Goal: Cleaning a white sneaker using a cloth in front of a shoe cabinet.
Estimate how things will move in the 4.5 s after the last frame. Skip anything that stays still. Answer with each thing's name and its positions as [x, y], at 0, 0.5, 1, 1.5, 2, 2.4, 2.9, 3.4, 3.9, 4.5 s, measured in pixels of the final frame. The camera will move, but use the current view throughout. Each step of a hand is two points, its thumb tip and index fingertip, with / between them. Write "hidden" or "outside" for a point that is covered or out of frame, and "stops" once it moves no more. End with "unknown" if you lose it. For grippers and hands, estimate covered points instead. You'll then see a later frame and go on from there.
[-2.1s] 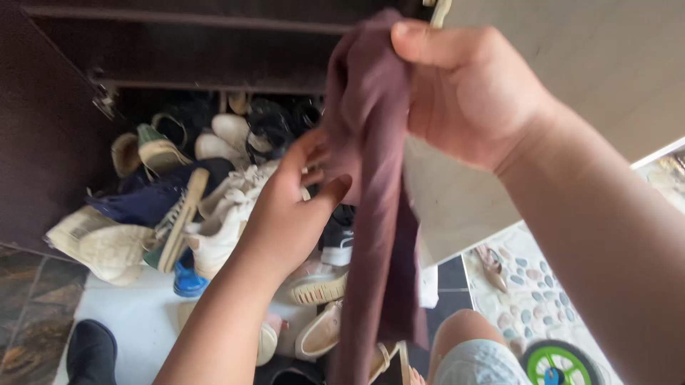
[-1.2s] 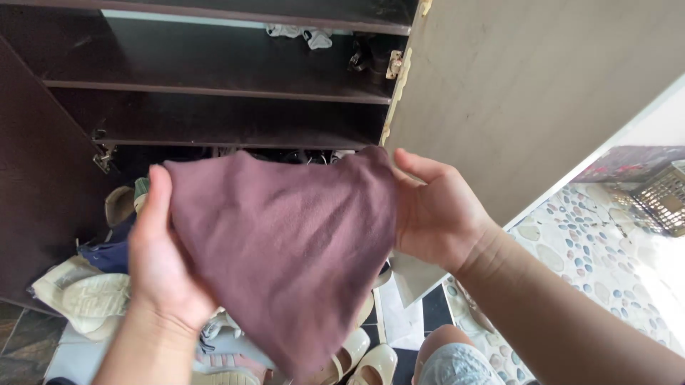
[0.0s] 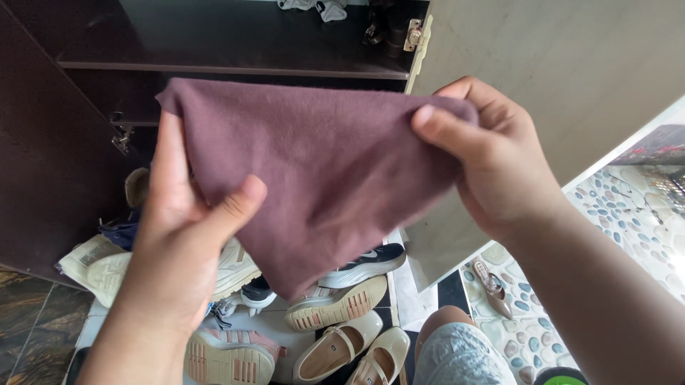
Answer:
mauve cloth: [310, 171] [305, 274] [335, 219] [375, 268] [224, 298] [220, 263] [200, 246] [290, 249] [286, 207] [220, 203]
left hand: [258, 183]/[193, 85] [282, 216]/[221, 178] [305, 247]/[213, 192] [337, 272]/[321, 263] [189, 237]/[203, 245] [150, 240]/[175, 203] [111, 277]/[144, 253] [211, 249]/[252, 252] [217, 240]/[263, 219] [216, 232]/[243, 188]
right hand: [416, 127]/[421, 117] [364, 268]/[365, 221] [411, 164]/[411, 127] [378, 181]/[374, 129] [355, 204]/[344, 157] [280, 240]/[284, 157] [323, 216]/[255, 239] [378, 138]/[281, 161] [289, 260]/[278, 217] [257, 276]/[229, 180]

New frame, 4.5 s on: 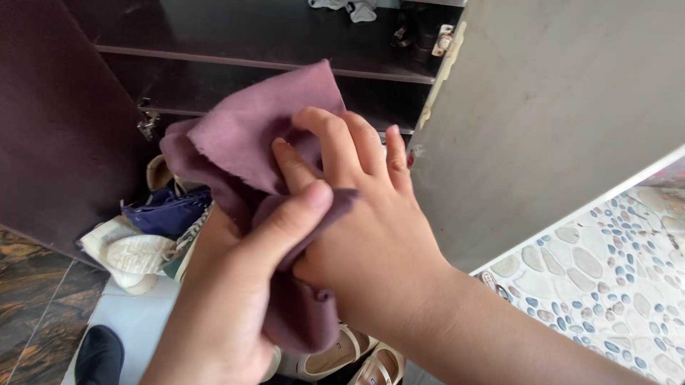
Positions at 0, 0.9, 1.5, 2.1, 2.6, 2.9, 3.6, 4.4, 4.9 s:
mauve cloth: [262, 160] [322, 163] [304, 219] [300, 217] [327, 249] [364, 233] [395, 207] [243, 58] [304, 80]
white sneaker with tan N logo: [241, 236] [241, 236] [241, 236] [241, 236] [241, 236] [263, 220] [275, 229] [173, 186] [242, 207]
left hand: [264, 187]/[285, 148] [270, 198]/[284, 176] [272, 169]/[262, 100] [288, 204]/[305, 187] [319, 233]/[317, 220] [239, 234]/[222, 212] [264, 272]/[252, 255] [283, 288]/[269, 264] [302, 304]/[272, 281]
right hand: [290, 239]/[272, 138] [423, 68]/[319, 141] [346, 168]/[330, 184] [335, 200]/[322, 122] [348, 232]/[336, 226] [396, 222]/[383, 222] [422, 200]/[417, 197] [278, 117]/[231, 33] [327, 121]/[286, 64]

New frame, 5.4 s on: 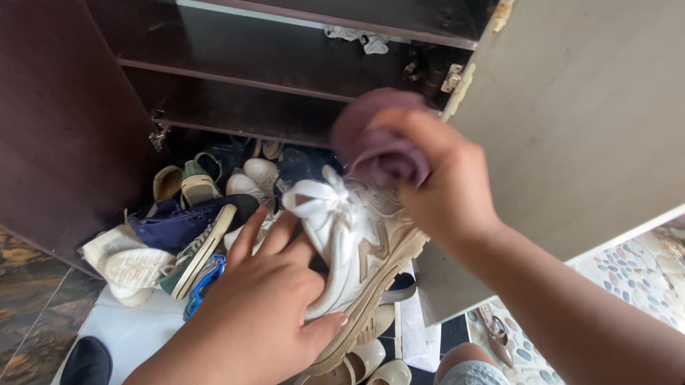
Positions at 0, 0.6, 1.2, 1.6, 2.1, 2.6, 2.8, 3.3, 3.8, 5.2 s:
mauve cloth: [380, 137] [415, 144] [460, 147] [477, 173] [519, 129] [513, 159] [453, 205] [483, 208] [499, 196] outside
white sneaker with tan N logo: [355, 251] [368, 248] [398, 251] [420, 254] [444, 240] [441, 253] [420, 279] [412, 275] [418, 261] [472, 121]
left hand: [340, 323]/[310, 303] [361, 311]/[315, 304] [392, 312]/[363, 290] [418, 307]/[419, 274] [434, 314]/[416, 281] [429, 333]/[396, 305] [428, 332]/[420, 281] [424, 320]/[398, 296] [435, 311]/[420, 282] [487, 138]/[475, 123]
right hand: [412, 160]/[388, 117] [425, 181]/[427, 143] [473, 161]/[496, 124] [484, 219]/[493, 171] [520, 175]/[529, 128] [522, 207]/[531, 165] [482, 263]/[490, 216] [504, 273]/[510, 233] [517, 256]/[528, 225] [635, 35]/outside

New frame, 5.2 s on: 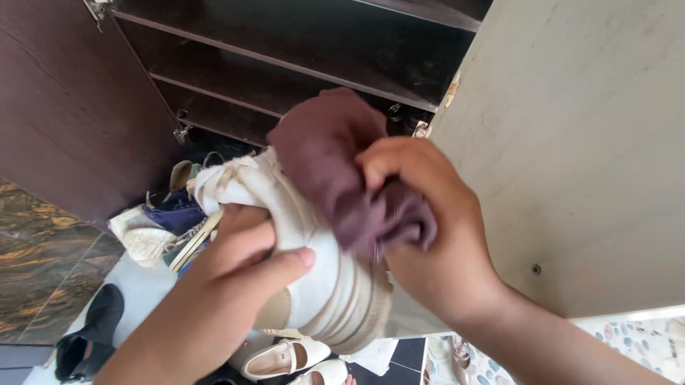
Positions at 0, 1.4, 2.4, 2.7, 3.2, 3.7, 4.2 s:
mauve cloth: [342, 171] [401, 263] [327, 172] [275, 173] [253, 132] [273, 119] [241, 71]
white sneaker with tan N logo: [300, 251] [361, 324] [287, 269] [260, 263] [257, 224] [277, 212] [255, 181]
left hand: [296, 271]/[315, 246] outside/[406, 384] [304, 324]/[301, 295] [268, 302]/[271, 263] [261, 272]/[255, 244] [270, 249]/[277, 228] [253, 242]/[257, 202]
right hand: [379, 231]/[371, 190] [441, 317]/[443, 276] [356, 220]/[337, 183] [326, 222]/[297, 171] [290, 166]/[276, 125] [296, 144]/[287, 122] [271, 111]/[261, 81]

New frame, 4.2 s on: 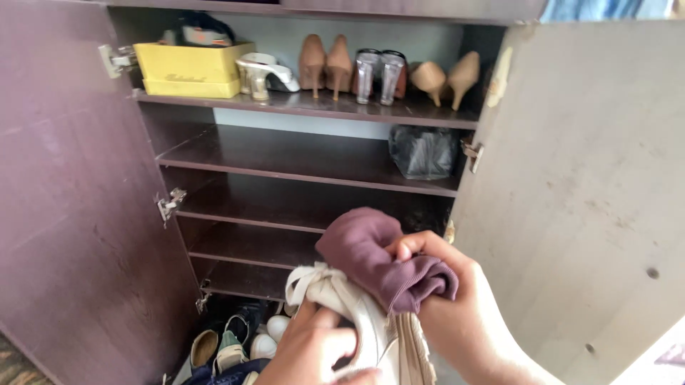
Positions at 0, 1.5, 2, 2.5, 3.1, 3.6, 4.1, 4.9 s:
mauve cloth: [380, 260] [429, 311] [426, 241] [370, 210] [256, 220] outside outside [174, 9]
white sneaker with tan N logo: [364, 326] [370, 333] [379, 325] [357, 308] [262, 347] outside outside hidden
left hand: [378, 377]/[364, 343] [390, 380]/[389, 336] outside/[384, 353] [359, 376]/[364, 330] outside outside outside unknown
right hand: [398, 279]/[396, 265] outside/[486, 354] [481, 317]/[471, 260] [409, 252]/[403, 214] [301, 250]/[272, 217] [50, 263]/outside [10, 288]/outside unknown

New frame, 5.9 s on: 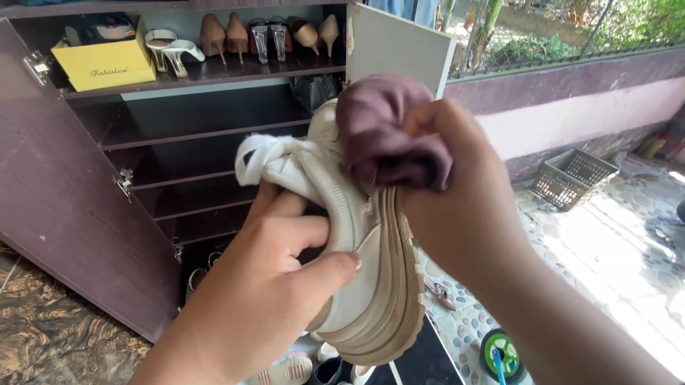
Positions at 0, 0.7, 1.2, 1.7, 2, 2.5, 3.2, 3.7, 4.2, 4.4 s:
mauve cloth: [387, 132] [334, 157] [326, 180] [293, 201] [311, 155] [289, 171] [318, 150] [315, 140] [333, 126] [303, 166]
white sneaker with tan N logo: [353, 235] [325, 250] [309, 264] [281, 295] [291, 260] [284, 270] [299, 257] [311, 256] [307, 248] [294, 270]
left hand: [358, 267]/[359, 258] [321, 245]/[323, 237] [310, 278]/[315, 267] [285, 291]/[290, 285] [278, 291]/[292, 278] [268, 289]/[259, 294] [310, 322]/[302, 303] [319, 333]/[312, 309] [304, 326]/[294, 307] [297, 336]/[281, 323]
right hand: [400, 179]/[411, 140] [367, 199]/[367, 163] [358, 235]/[343, 174] [331, 258]/[322, 204] [346, 211]/[330, 162] [321, 227]/[318, 177] [359, 185]/[340, 149] [350, 171]/[337, 135] [356, 152]/[349, 128] [354, 198]/[333, 160]

